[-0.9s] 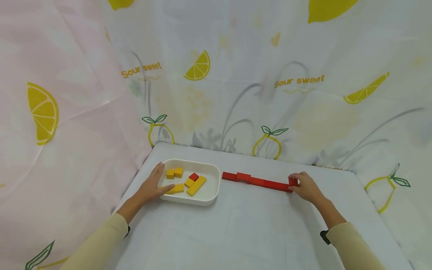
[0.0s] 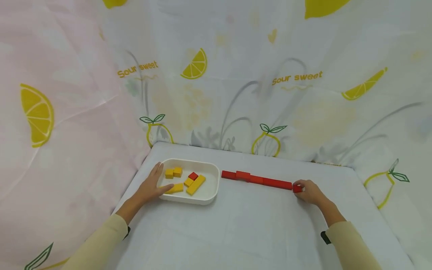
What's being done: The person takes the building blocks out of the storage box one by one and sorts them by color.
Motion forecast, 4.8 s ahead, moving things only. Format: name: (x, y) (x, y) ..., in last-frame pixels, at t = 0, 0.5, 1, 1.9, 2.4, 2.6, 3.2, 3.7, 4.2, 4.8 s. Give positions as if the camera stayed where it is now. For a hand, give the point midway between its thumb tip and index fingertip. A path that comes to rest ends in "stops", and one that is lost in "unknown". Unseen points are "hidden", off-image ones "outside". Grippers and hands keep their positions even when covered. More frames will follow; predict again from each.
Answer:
right hand: (292, 191) (293, 190) (293, 188) (297, 185) (282, 168) (267, 168) (227, 167) (201, 169) (188, 174) (187, 176)

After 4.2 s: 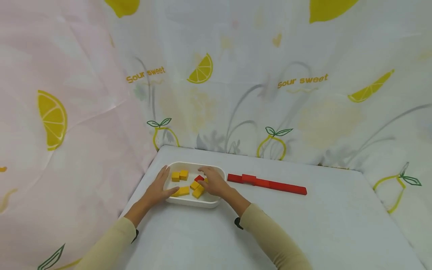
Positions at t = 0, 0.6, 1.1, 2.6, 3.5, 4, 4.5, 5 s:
small red cube block: (199, 179) (199, 178) (199, 179) (195, 180) (196, 177) (226, 178) (265, 178) (288, 183)
right hand: (194, 177) (193, 179) (193, 180) (187, 182) (188, 180) (218, 180) (258, 180) (280, 185)

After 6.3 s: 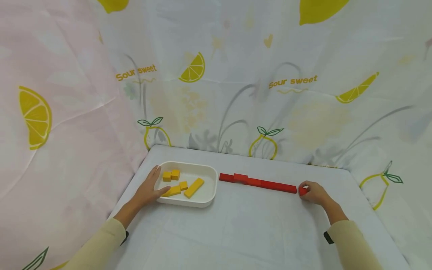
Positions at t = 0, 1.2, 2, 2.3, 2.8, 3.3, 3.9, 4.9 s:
right hand: (298, 194) (299, 191) (304, 182) (295, 176) (271, 172) (238, 176) (198, 180) (185, 193)

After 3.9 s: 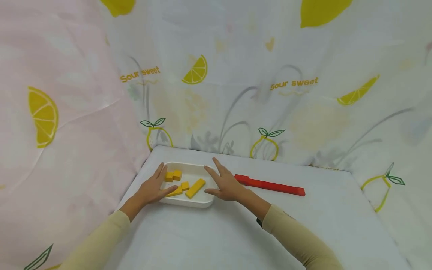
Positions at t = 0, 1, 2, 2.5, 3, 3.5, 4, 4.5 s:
long yellow block: (195, 188) (193, 189) (191, 182) (192, 179) (204, 174) (232, 172) (237, 185) (230, 192)
right hand: (200, 180) (187, 193) (184, 185) (187, 180) (197, 175) (225, 174) (232, 187) (225, 194)

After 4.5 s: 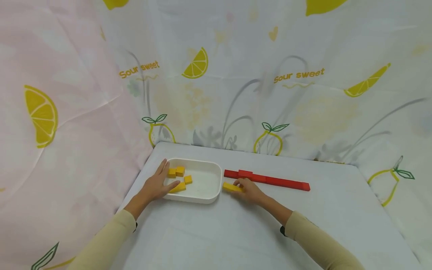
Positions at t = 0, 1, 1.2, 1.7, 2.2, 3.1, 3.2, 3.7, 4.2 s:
right hand: (229, 190) (232, 193) (232, 193) (231, 194) (232, 194) (233, 188) (233, 186) (220, 183) (207, 180)

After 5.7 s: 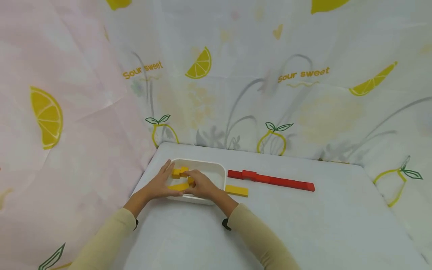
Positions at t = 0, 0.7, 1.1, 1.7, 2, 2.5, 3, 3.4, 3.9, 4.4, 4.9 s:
long yellow block: (179, 187) (179, 187) (178, 188) (185, 184) (198, 178) (220, 168) (249, 181) (262, 191) (260, 195) stops
right hand: (177, 183) (176, 188) (175, 190) (184, 185) (195, 181) (219, 172) (246, 184) (259, 193) (257, 198) stops

